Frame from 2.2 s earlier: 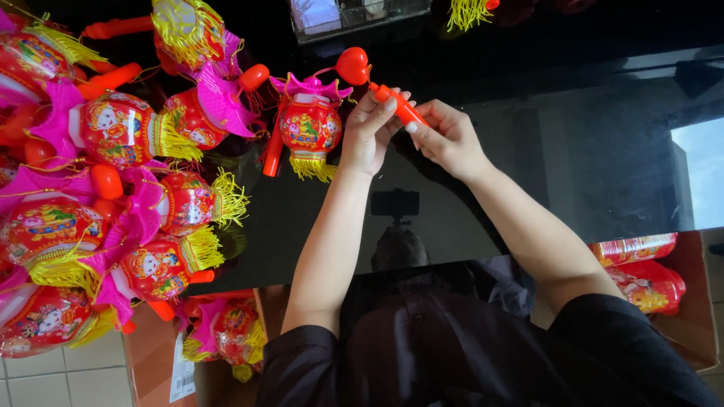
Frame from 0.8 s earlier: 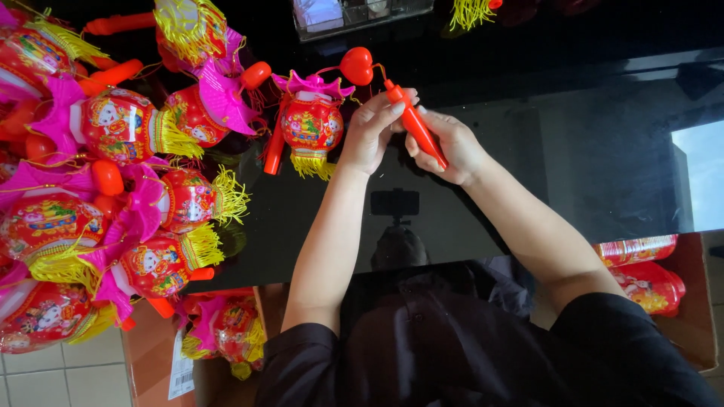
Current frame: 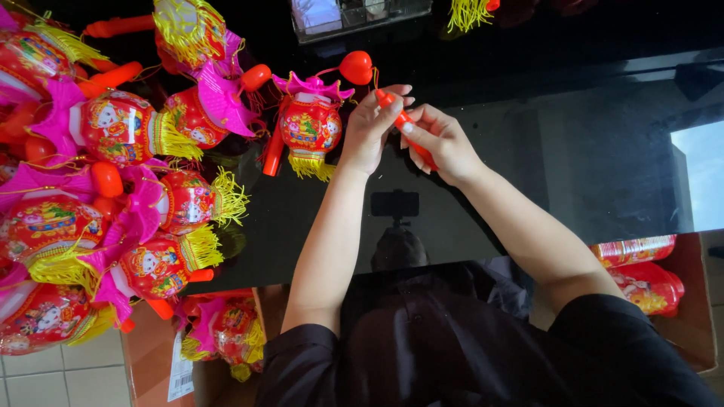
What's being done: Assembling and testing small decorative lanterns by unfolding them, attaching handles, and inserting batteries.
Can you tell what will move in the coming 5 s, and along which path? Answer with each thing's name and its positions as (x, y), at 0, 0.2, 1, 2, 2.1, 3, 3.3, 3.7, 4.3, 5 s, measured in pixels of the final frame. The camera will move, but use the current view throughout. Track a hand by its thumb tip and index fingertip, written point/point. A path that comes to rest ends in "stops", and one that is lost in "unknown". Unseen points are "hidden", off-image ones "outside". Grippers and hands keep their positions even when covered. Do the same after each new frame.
red lantern with pink top and yellow tassel: (311, 127) (311, 127) (311, 127) (311, 127) (311, 127) (317, 122) (336, 113) (363, 157) (380, 153) (365, 150)
red tube lantern handle: (409, 132) (416, 137) (415, 134) (415, 121) (415, 118) (437, 102) (444, 111) (454, 157) (451, 158) (437, 151)
left hand: (399, 103)/(402, 90) (394, 107)/(408, 97) (394, 109)/(409, 84) (398, 104)/(403, 80) (400, 105)/(405, 78) (351, 130)/(307, 93) (371, 136)/(316, 99) (372, 171)/(355, 153) (382, 174)/(369, 139) (373, 168)/(353, 141)
right hand: (409, 122)/(404, 124) (420, 110)/(409, 142) (422, 114)/(404, 146) (427, 104)/(409, 140) (427, 104)/(409, 138) (448, 85)/(431, 119) (448, 85)/(426, 110) (465, 128)/(434, 156) (463, 135)/(430, 149) (441, 135)/(422, 141)

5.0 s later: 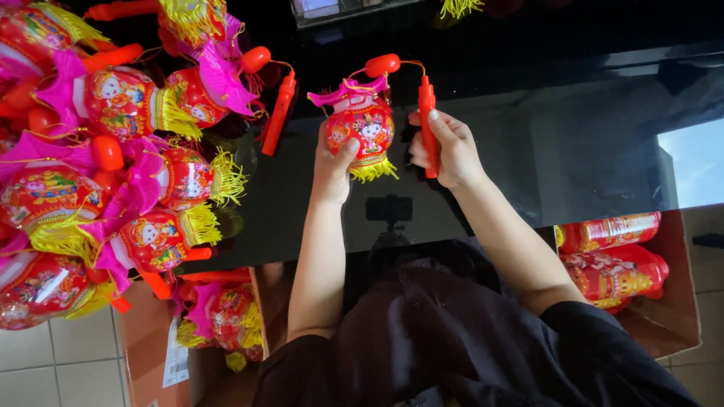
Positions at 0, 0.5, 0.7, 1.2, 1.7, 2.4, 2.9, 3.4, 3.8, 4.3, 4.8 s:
red lantern with pink top and yellow tassel: (360, 130) (366, 134) (367, 133) (372, 136) (387, 160) (338, 110) (313, 112) stops
red tube lantern handle: (429, 129) (431, 137) (433, 135) (462, 132) (447, 154) (424, 108) (434, 105) (425, 98) stops
left hand: (367, 141)/(348, 117) (378, 145)/(354, 119) (374, 144)/(355, 118) (388, 178)/(356, 111) (380, 198)/(379, 178) (342, 118)/(299, 99) (416, 83)/(423, 65) (405, 85)/(409, 68) (391, 82)/(395, 65) stops
right hand: (433, 112)/(414, 120) (436, 118)/(415, 136) (436, 116)/(418, 134) (448, 143)/(447, 117) (438, 181)/(431, 180) (422, 86)/(408, 95) (433, 79)/(426, 125) (425, 107)/(426, 94) (435, 104)/(443, 115) (433, 108)/(446, 110) (431, 108)/(443, 98)

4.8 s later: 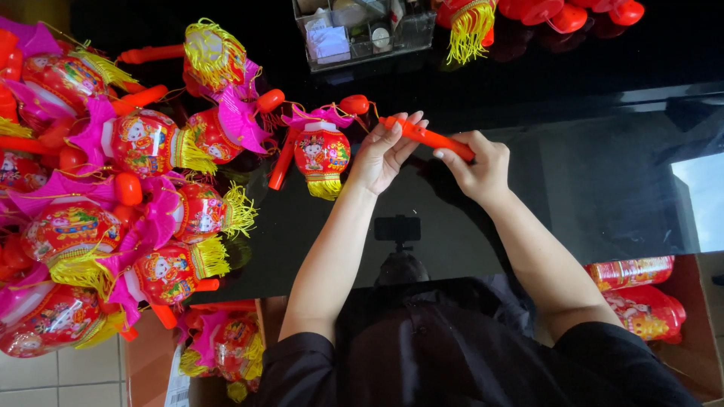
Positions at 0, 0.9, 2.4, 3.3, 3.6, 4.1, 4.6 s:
red tube lantern handle: (430, 138) (429, 139) (483, 145) (432, 160) (437, 151) (430, 96) (447, 98)
pair of blue and white batteries: hidden hidden (411, 152) (415, 138) (419, 140) (406, 100) (406, 92)
left hand: (399, 124)/(405, 112) (399, 124)/(406, 114) (407, 120)/(421, 128) (407, 128)/(412, 125) (407, 126)/(408, 129) (376, 118)/(382, 108) (399, 117)/(400, 108)
right hand: (438, 150)/(449, 140) (440, 150)/(447, 144) (496, 111)/(477, 125) (411, 148)/(421, 142) (422, 126)/(423, 129) (398, 86)/(414, 87) (472, 73)/(454, 77)

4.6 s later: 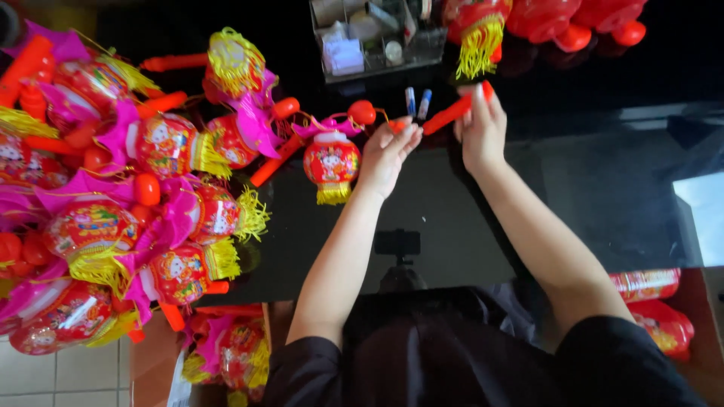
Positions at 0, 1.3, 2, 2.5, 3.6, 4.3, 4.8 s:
red tube lantern handle: (455, 111) (419, 146) stops
left hand: (409, 128)/(409, 120) (386, 122)/(384, 114) (384, 122)/(382, 109) (388, 124)/(387, 108) (392, 125)/(390, 110) stops
right hand: (480, 88)/(462, 91) (427, 158)/(435, 150) (425, 154)/(430, 149) (431, 152)/(438, 154) (423, 157)/(430, 142) (434, 142)/(428, 146) (433, 145)/(424, 153)

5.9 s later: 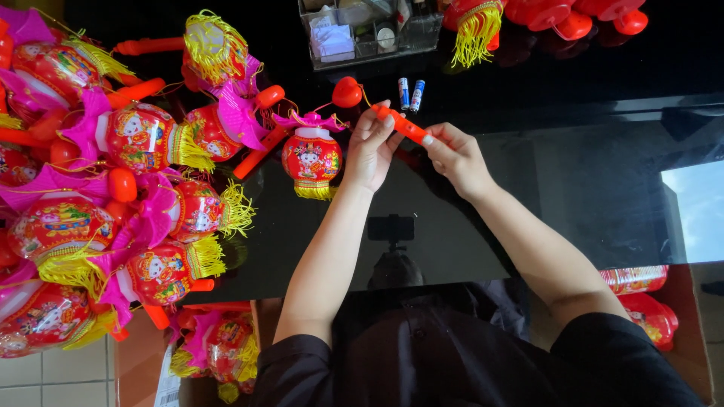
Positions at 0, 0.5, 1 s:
left hand: (389, 118)/(386, 104) (389, 115)/(391, 104) (395, 158)/(381, 137)

